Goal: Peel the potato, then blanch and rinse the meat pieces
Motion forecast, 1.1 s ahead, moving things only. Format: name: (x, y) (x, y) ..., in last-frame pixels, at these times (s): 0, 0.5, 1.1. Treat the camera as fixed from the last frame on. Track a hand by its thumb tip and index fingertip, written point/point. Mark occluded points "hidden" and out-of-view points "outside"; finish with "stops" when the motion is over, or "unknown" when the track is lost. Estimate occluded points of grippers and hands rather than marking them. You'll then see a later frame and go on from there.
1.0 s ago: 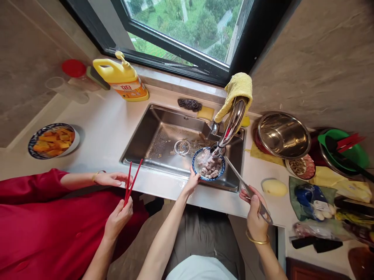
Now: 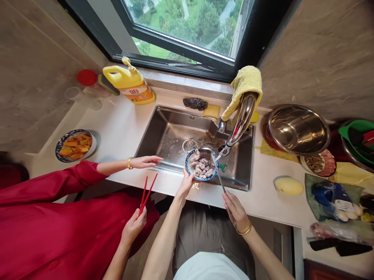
blue patterned bowl of meat: (202, 165) (214, 163) (224, 168)
steel slotted ladle: (221, 183) (228, 182) (233, 188)
left hand: (196, 174)/(190, 165) (208, 171)/(201, 163) (218, 175)/(212, 169)
right hand: (227, 205)/(222, 195) (231, 211)/(227, 200) (236, 219)/(230, 209)

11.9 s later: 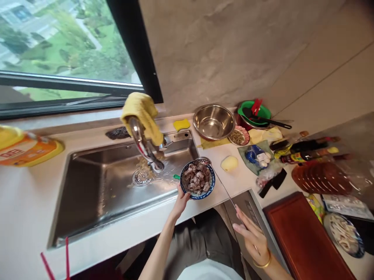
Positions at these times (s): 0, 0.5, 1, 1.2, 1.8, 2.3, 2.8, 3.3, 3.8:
blue patterned bowl of meat: (198, 179) (217, 183) stops
steel slotted ladle: (226, 191) (237, 187) (256, 172) (253, 158) hidden hidden hidden hidden hidden
left hand: (189, 192)/(184, 181) (212, 194)/(205, 183) (207, 197)/(200, 188) (201, 197)/(197, 190) (240, 229)/(234, 221) outside outside outside outside
right hand: (244, 229)/(233, 226) (249, 220)/(242, 218) (273, 190)/(272, 189) (269, 172)/(269, 170) (262, 183)/(262, 176) outside outside outside outside

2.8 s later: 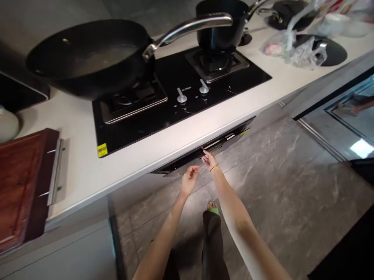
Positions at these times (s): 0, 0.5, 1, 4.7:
black dish drawer: (205, 151) (226, 179) (232, 189) hidden
left hand: (196, 169)/(198, 168) (217, 158)/(218, 153) (217, 160)/(216, 161) unknown
right hand: (205, 152)/(210, 157) (223, 181)/(225, 184) (231, 190)/(233, 195) unknown

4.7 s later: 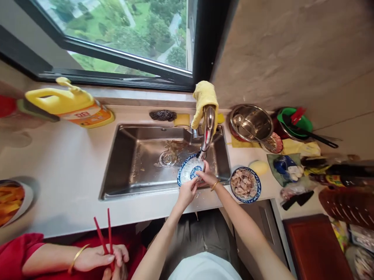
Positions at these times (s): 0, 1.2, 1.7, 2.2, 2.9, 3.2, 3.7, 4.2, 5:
empty blue patterned dish: (191, 171) (196, 192) (197, 207) (198, 224) (213, 203) (214, 203) stops
pair of red chopsticks: (106, 237) (106, 237) (106, 237) (196, 164) (270, 193) (269, 194) (271, 189) (267, 196) (274, 195)
left hand: (199, 182)/(201, 178) (188, 202)/(187, 194) unknown

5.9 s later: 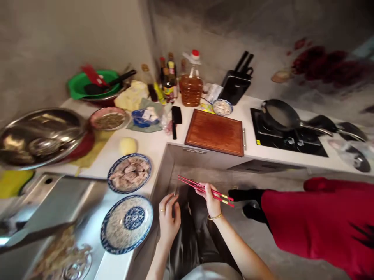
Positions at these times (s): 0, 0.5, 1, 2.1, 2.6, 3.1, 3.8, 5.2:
pair of red chopsticks: (206, 191) (266, 178) (264, 169) (272, 192) (259, 189) (235, 183) (143, 205) (123, 142)
white bowl: hidden hidden hidden (263, 174) (283, 173) (211, 179) (122, 229) (116, 237)
black dish drawer: (262, 167) (262, 167) (261, 167) (264, 189) hidden hidden hidden hidden
left hand: (175, 205)/(177, 196) (235, 181)/(238, 180) (260, 169)/(263, 169) (264, 180)/(264, 181) (280, 175)/(281, 177) (221, 193)/(221, 189) (116, 247)/(105, 237) (121, 245)/(108, 259)
right hand: (207, 186)/(201, 184) (269, 171)/(270, 172) (270, 164)/(268, 166) (274, 186)/(273, 192) unknown

